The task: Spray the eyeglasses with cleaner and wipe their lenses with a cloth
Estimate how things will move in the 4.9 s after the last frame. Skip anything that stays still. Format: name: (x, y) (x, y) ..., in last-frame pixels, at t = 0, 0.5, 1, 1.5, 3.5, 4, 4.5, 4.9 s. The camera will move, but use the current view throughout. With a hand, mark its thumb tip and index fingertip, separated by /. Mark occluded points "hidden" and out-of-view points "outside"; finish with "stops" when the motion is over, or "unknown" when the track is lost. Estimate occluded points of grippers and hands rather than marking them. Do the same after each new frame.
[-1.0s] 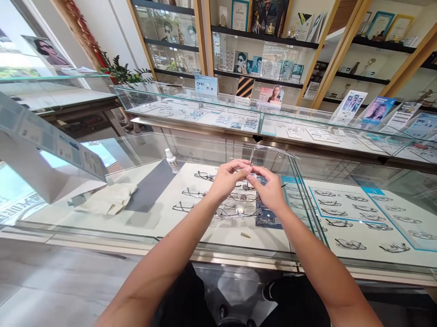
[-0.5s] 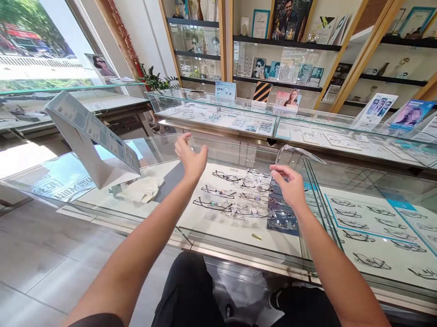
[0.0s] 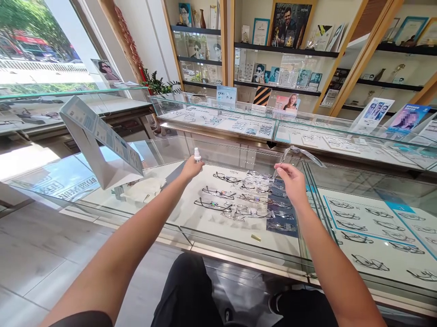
clear-framed eyeglasses: (294, 156) (286, 159) (278, 159) (266, 163) (289, 162) (290, 162) stops
small white spray bottle: (197, 157) (239, 149) (249, 162) (253, 166) (194, 153) (196, 158) stops
left hand: (209, 161)/(203, 157) (230, 126)/(239, 153) (250, 150)/(252, 166) (256, 157)/(254, 173) (201, 159)/(200, 157) (195, 155)/(175, 145) (150, 185)/(141, 186) (124, 207)/(138, 194)
right hand: (278, 168)/(275, 167) (282, 166)/(277, 170) (275, 170)/(272, 176) (267, 174)/(264, 181) (290, 163)/(286, 165) (291, 164)/(287, 166) (289, 166)/(286, 168) (289, 167)/(285, 168)

